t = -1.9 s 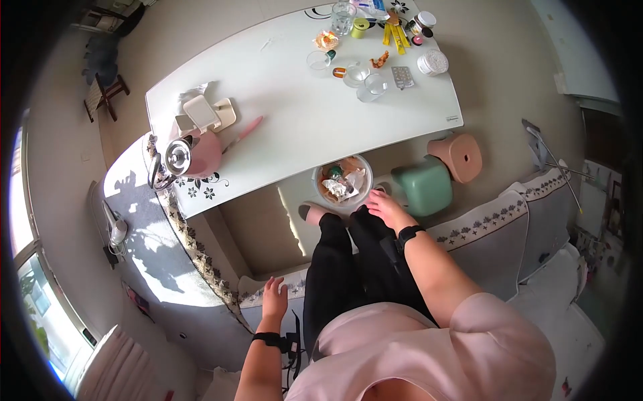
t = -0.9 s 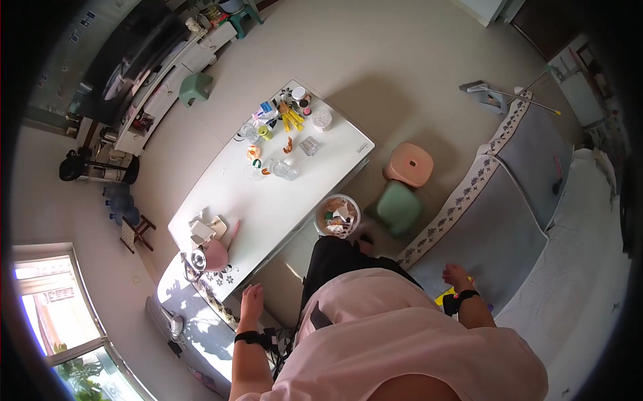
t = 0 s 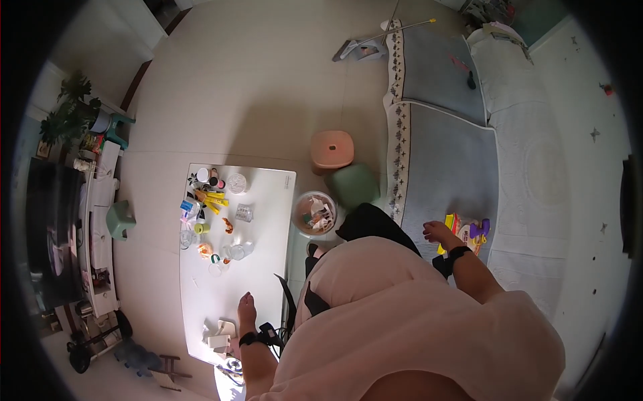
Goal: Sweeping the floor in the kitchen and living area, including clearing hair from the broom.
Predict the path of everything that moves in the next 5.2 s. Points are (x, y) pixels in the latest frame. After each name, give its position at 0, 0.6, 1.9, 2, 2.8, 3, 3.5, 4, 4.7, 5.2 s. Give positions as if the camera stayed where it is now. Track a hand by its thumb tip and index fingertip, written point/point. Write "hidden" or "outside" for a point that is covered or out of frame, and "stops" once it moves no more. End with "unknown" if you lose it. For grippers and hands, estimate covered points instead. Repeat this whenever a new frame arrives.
crumpled white tissue: (318, 206) (318, 206) (315, 124) (315, 125) (312, 133) (313, 133) (313, 136) (316, 138) (315, 209) (314, 70)
left hand: (252, 294)/(251, 292) (304, 265)/(301, 266) (292, 138)/(292, 130) (291, 137)/(292, 130) (291, 139)/(295, 132) (293, 137)/(295, 131) (292, 137)/(295, 130) (295, 137)/(296, 131) (321, 213)/(321, 206) (324, 232)/(325, 228)
right hand: (425, 227)/(423, 228) (378, 169)/(376, 167) (320, 129)/(316, 122) (320, 128)/(316, 121) (311, 136)/(307, 135) (313, 137)/(309, 136) (310, 134)/(304, 132) (313, 132)/(308, 131) (318, 200)/(315, 197) (345, 196)/(344, 195)

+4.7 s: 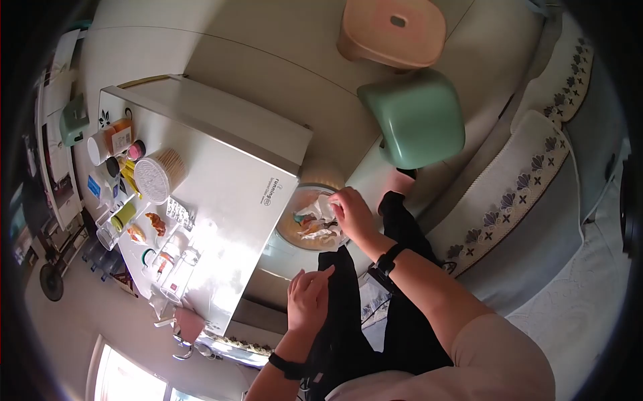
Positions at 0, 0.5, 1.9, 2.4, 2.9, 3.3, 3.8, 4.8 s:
crumpled white tissue: (325, 208) outside stops
round lined trash bin: (311, 218) (338, 247) outside outside stops
gray broom with metal handle: hidden outside outside outside outside outside (520, 2) outside
left hand: (324, 283)/(331, 270) (313, 331)/(318, 321) (283, 135)/(278, 115) (487, 35)/(474, 32) unknown
right hand: (335, 205)/(334, 197) (385, 234)/(385, 227) outside (510, 11)/(509, 16) unknown

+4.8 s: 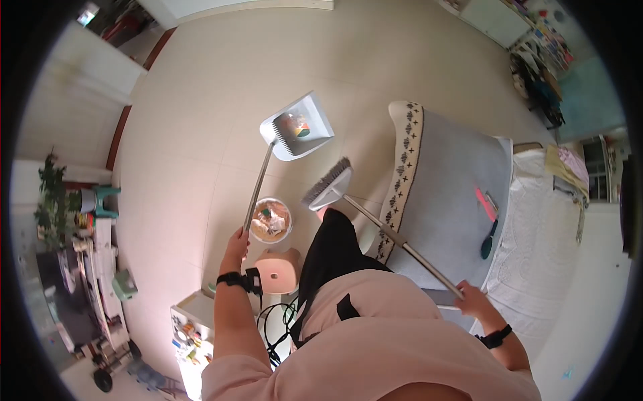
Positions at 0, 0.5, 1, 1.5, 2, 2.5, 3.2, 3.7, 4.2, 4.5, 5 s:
gray broom with metal handle: (334, 189) (290, 125) (236, 129) (237, 167) (306, 213) (291, 214) (286, 221) (258, 205) (290, 206) stops
gray long-handled dustpan: (297, 126) (216, 180) (224, 172) (226, 179) (256, 204) (246, 206) (233, 220) (232, 203) (199, 214) (214, 240) (240, 257)
left hand: (246, 232)/(246, 227) (229, 308)/(228, 303) (221, 312)/(226, 311) (225, 324)/(219, 315) (240, 343)/(230, 329) (247, 354)/(234, 343) (249, 357)/(236, 348) (243, 360)/(230, 350) (231, 359)/(218, 350) (222, 331)/(218, 323) (209, 313)/(207, 302)
right hand: (457, 299)/(459, 294) (442, 292)/(441, 271) (338, 337)/(339, 318) (324, 335)/(322, 319) (380, 368)/(380, 354) (381, 365)/(379, 351) (364, 362)/(363, 347) (352, 360)/(350, 345) (370, 353)/(372, 337) (367, 365)/(373, 354) (343, 378)/(352, 367)

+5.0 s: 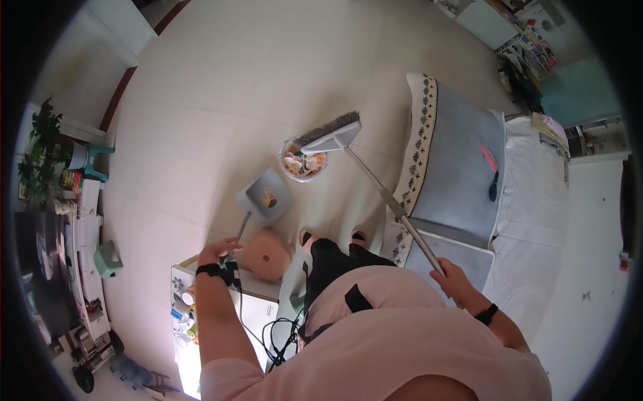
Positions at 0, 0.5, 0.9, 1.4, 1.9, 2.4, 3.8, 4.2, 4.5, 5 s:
gray broom with metal handle: (336, 138) (316, 123) (289, 114) (302, 114) (294, 205) (276, 191) (314, 184) (317, 184) (313, 173) (317, 184)
left hand: (239, 248)/(233, 239) (237, 215)/(226, 200) (314, 123)/(317, 124) (322, 147)/(314, 141) (310, 236)/(306, 234) (296, 224)/(291, 216) (328, 205)/(320, 205) (328, 203)/(320, 202) (319, 199)/(311, 196) (321, 209)/(315, 208)
right hand: (433, 273)/(435, 264) (431, 277)/(434, 272) (455, 279)/(459, 267) (437, 144)/(421, 133) (399, 108)/(390, 113) (346, 125)/(341, 127) (297, 114)/(295, 118) (278, 133)/(276, 139) (297, 87)/(293, 91) (282, 99)/(281, 100)

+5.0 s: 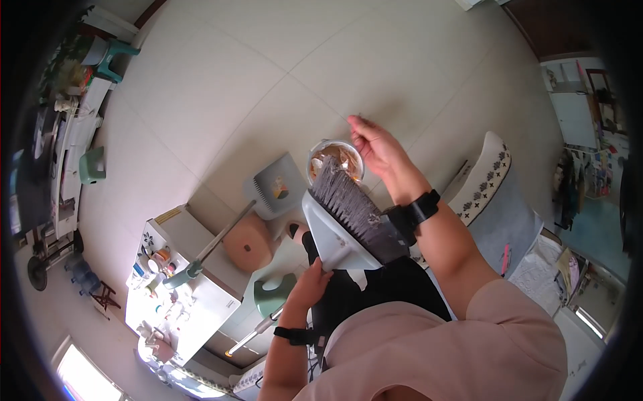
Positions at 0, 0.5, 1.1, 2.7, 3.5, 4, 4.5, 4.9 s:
gray broom with metal handle: (340, 238) (337, 245) (335, 244) (319, 251) (307, 256) (302, 253) (321, 262) (281, 258)
left hand: (330, 273)/(324, 263) (328, 279)/(321, 269) (329, 277)/(321, 265) (321, 282)/(314, 276) (314, 284)/(306, 274) (310, 282)/(302, 272) (322, 289)/(315, 280) (298, 285)/(291, 281)
right hand: (355, 121)/(352, 121) (327, 165)/(320, 172) (390, 127)/(382, 125) (364, 136)/(358, 137) (332, 210)/(330, 213) (354, 129)/(348, 130) (291, 160)/(286, 163) (457, 96)/(448, 93)

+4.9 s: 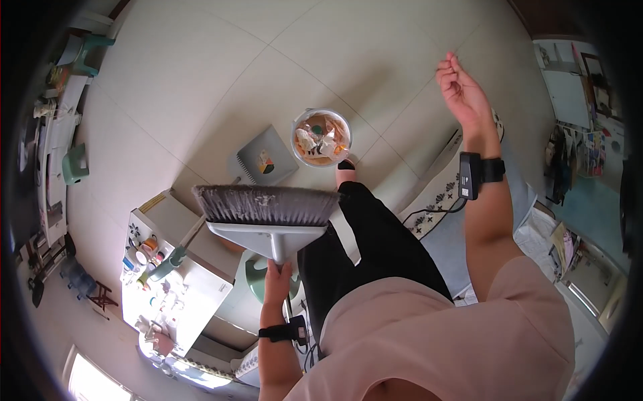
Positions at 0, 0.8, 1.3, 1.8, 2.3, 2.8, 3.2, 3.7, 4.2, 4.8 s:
gray broom with metal handle: (269, 236) (281, 236) (282, 238) (271, 251) (276, 241) (274, 219) (330, 164) (212, 326) (372, 305) (568, 198)
gray long-handled dustpan: (264, 158) (264, 158) (264, 158) (264, 158) (264, 158) (264, 158) (264, 158) (264, 158) (254, 169) (221, 82)
left hand: (289, 264)/(281, 259) (297, 262)/(289, 257) (295, 261)/(287, 258) (282, 274)/(274, 273) (287, 263)/(278, 260) (281, 259)/(271, 252) (288, 208)/(280, 188) (223, 261)/(211, 252) (138, 215)/(125, 217) unknown
right hand: (453, 60)/(444, 55) (333, 143)/(328, 146) (330, 142)/(327, 145) (322, 143)/(329, 134) (342, 138)/(341, 135) (315, 186)/(309, 168) (214, 328)/(175, 302) (178, 290)/(148, 249) (543, 256)/(539, 219) (582, 225)/(578, 219)

